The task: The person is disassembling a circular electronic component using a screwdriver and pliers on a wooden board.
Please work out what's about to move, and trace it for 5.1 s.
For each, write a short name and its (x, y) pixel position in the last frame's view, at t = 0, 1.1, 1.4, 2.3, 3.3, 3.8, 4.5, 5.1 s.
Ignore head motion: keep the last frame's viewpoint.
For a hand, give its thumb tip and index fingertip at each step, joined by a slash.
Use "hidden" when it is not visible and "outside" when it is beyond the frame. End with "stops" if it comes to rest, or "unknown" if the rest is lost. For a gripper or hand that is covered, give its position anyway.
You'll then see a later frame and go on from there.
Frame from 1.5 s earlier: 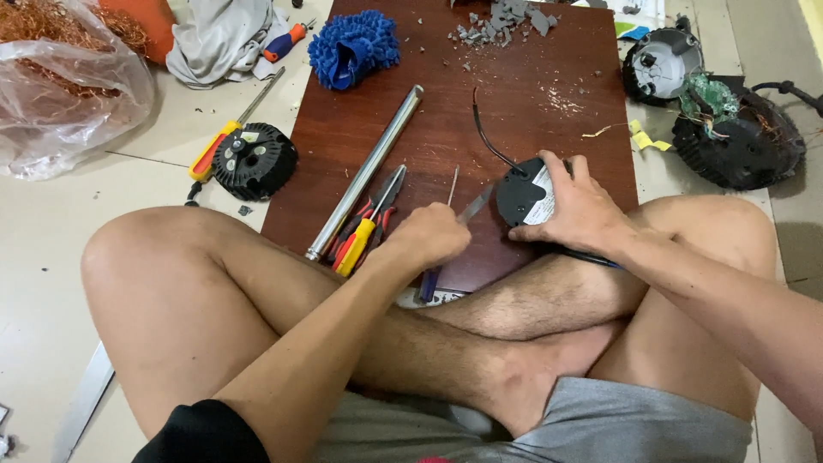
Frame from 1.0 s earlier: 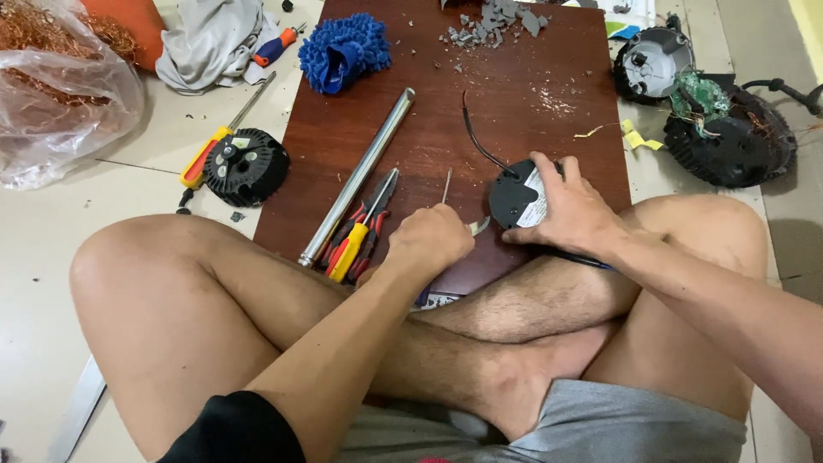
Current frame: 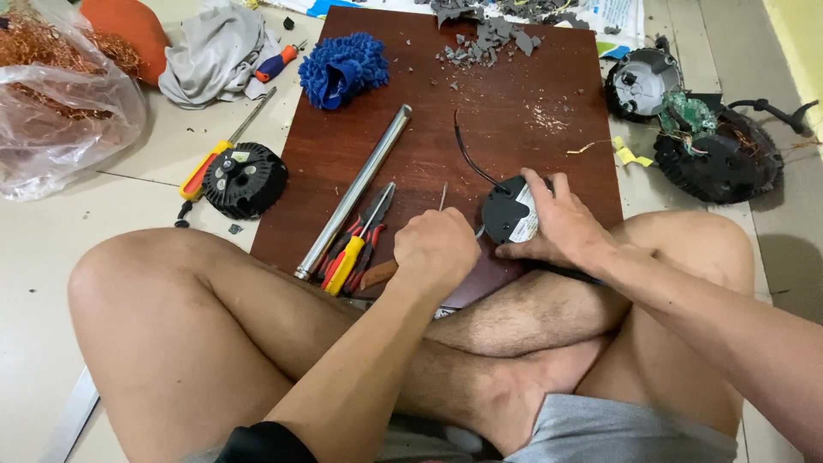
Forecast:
small knife with wooden handle: (418, 257) (410, 251) (413, 239) (408, 236) (421, 228) (427, 253) (405, 237) (413, 223)
left hand: (446, 234)/(442, 242) (462, 230)/(454, 234) (462, 220)/(455, 227) (464, 217)/(462, 223) (479, 216)/(469, 222) (471, 228)/(469, 244) (462, 214)/(445, 221) (465, 210)/(459, 217)

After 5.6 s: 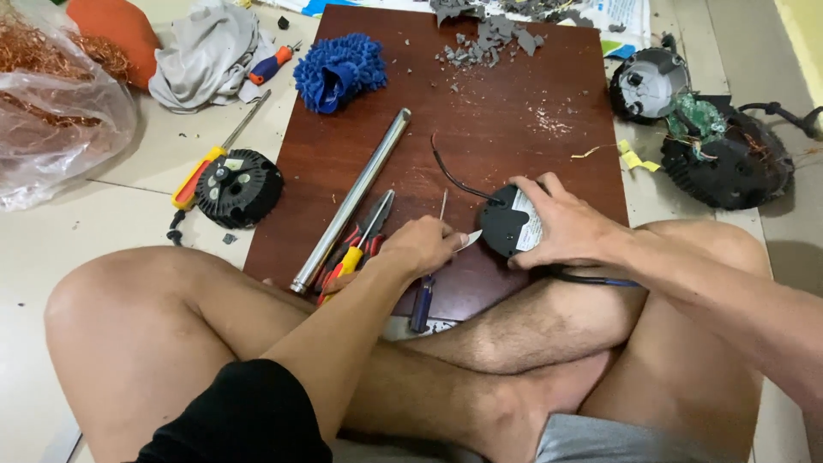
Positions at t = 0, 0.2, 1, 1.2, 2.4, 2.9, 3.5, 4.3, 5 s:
round black component with white label and cables: (511, 221) (514, 219) (515, 221) (512, 220) (515, 221) (518, 212) (538, 198) (516, 202) (516, 202)
small knife with wooden handle: (405, 260) (411, 261) (415, 218) (407, 241) (421, 228) (358, 237) (373, 273) (379, 256) (379, 256)
left hand: (460, 238)/(452, 255) (461, 239)/(456, 255) (471, 211)/(460, 219) (461, 222)/(453, 230) (492, 220)/(483, 231) (393, 217)/(387, 203) (369, 241)/(364, 231) (334, 229)/(322, 223) (323, 236)/(321, 225)
right hand: (513, 268)/(514, 181) (513, 262)/(517, 180) (515, 269)/(514, 177) (518, 268)/(520, 178) (510, 263)/(513, 184) (508, 258)/(528, 168) (521, 199)/(567, 193) (499, 200)/(503, 198) (356, 288)/(354, 267)

